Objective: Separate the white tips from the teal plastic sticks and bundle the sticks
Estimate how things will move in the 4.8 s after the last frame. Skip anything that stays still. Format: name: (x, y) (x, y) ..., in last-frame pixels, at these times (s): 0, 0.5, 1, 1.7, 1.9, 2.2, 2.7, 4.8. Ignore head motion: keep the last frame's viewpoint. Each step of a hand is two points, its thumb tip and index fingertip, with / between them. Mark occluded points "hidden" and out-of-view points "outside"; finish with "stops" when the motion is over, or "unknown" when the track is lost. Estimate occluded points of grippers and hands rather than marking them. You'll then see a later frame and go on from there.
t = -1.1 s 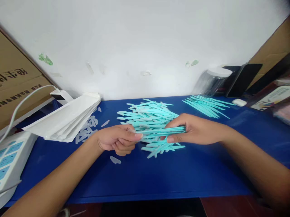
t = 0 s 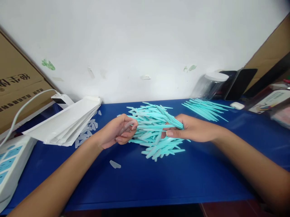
bundle of teal plastic sticks: (164, 123) (165, 130) (167, 135) (168, 139) (168, 140) (165, 144) (167, 132) (167, 116)
left hand: (135, 119)/(131, 129) (144, 126)/(145, 133) (145, 128)/(142, 132) (144, 130)/(137, 134) (145, 132)/(140, 136) (152, 137)/(144, 140) (133, 109)/(133, 122) (128, 140)/(124, 133)
right hand: (167, 137)/(164, 141) (169, 143)/(164, 146) (171, 149)/(167, 152) (172, 150)/(168, 155) (171, 153)/(168, 157) (169, 157)/(165, 162) (170, 141)/(165, 151) (163, 121)/(158, 127)

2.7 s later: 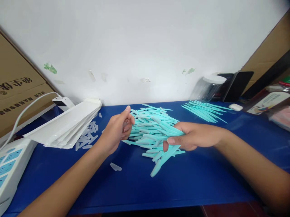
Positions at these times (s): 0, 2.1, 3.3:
bundle of teal plastic sticks: (167, 134) (167, 118) (158, 129)
left hand: (133, 111)/(133, 124) (128, 142)/(125, 135) (144, 125)/(143, 125)
right hand: (169, 143)/(165, 153) (163, 123)/(158, 129) (161, 139)/(154, 145)

